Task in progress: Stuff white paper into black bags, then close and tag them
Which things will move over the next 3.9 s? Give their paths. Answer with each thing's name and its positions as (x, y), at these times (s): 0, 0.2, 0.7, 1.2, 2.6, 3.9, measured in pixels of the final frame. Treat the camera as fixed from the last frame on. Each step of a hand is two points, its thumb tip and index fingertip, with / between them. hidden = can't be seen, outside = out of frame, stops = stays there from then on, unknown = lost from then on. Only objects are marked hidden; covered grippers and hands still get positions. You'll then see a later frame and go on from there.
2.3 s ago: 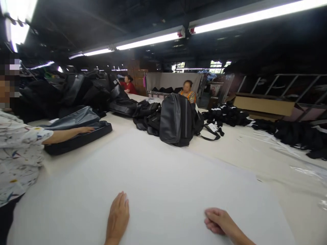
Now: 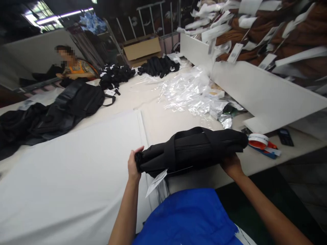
black bag with gray lining: (190, 151) (200, 149) (198, 152) (190, 164) (178, 146) (195, 152)
left hand: (132, 151)/(141, 148) (158, 166)/(151, 151) (161, 154)/(155, 156) (160, 182)/(167, 176) (153, 152)/(147, 138) (175, 133)/(175, 130)
right hand: (221, 159)/(215, 153) (223, 151)/(217, 145) (200, 163)/(191, 160) (209, 170)/(208, 164) (214, 159)/(207, 151) (213, 183)/(217, 188)

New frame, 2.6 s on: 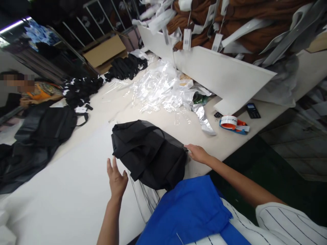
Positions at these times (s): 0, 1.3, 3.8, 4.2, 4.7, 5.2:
black bag with gray lining: (149, 154) (158, 157) (180, 153) (179, 151) (179, 152) (167, 144)
left hand: (127, 168)/(114, 157) (139, 145)/(140, 141) (144, 192)/(138, 190) (146, 174)/(141, 172) (139, 182)/(143, 178) (129, 177)/(132, 169)
right hand: (191, 153)/(184, 147) (190, 180)/(195, 183) unknown

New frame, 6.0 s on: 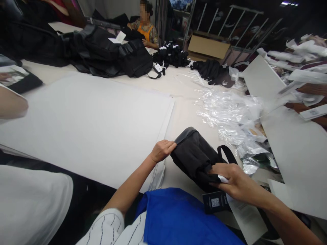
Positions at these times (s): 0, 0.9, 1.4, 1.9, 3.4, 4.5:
black bag with gray lining: (204, 165) (221, 176) (217, 164) (207, 153) (218, 159) (194, 127)
left hand: (173, 146)/(176, 145) (174, 155)/(179, 144) (183, 133)/(178, 132) (172, 122)/(172, 124) (192, 161)/(191, 152) (128, 154)/(132, 153)
right hand: (213, 181)/(215, 185) (192, 165)/(194, 161) (271, 149)/(267, 138) (233, 171)/(250, 170) (217, 169)/(224, 163) (153, 148)/(149, 154)

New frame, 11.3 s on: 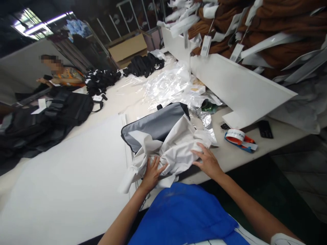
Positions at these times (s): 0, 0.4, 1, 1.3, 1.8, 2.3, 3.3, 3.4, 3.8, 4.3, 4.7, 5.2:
large white paper sheet: (169, 155) (165, 149) (174, 154) (171, 157) (174, 156) (173, 156) (170, 157) (170, 157) (173, 156) (173, 156) (171, 158) (174, 155)
left hand: (157, 173)/(166, 163) (158, 161)/(167, 154) (160, 178)/(163, 168) (134, 181)/(129, 179) (144, 167)/(135, 160) (157, 165)/(156, 158) (153, 172)/(151, 164) (157, 178)/(152, 167) (162, 173)/(153, 162) (150, 181)/(142, 175) (150, 177)/(136, 176) (153, 185)/(149, 180)
right hand: (194, 160)/(191, 151) (187, 146)/(184, 145) (197, 159)/(193, 157) (155, 156)/(153, 148) (159, 157)/(155, 150) (169, 148)/(165, 147) (192, 141)/(190, 136) (194, 148)/(192, 140) (190, 153)/(189, 141) (200, 150)/(201, 141) (196, 156)/(195, 149) (162, 179)/(163, 179)

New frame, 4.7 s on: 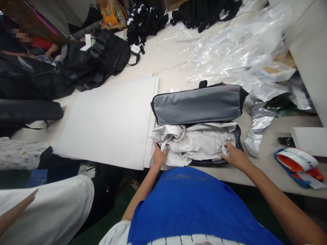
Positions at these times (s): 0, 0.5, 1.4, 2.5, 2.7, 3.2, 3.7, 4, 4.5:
left hand: (167, 150)/(155, 142) (168, 157)/(165, 151) (177, 142)/(181, 133) (175, 153)/(173, 153) (175, 148)/(176, 148) (176, 156)/(179, 149) (176, 150)/(174, 148) (176, 162)/(177, 148) (176, 150)/(179, 147)
right hand: (224, 154)/(225, 147) (178, 157)/(179, 157) (223, 146)/(225, 140) (216, 128)/(220, 127) (216, 127)/(219, 126) (204, 153)/(208, 146) (199, 153)/(201, 154) (189, 154)/(189, 154) (190, 153)/(189, 153)

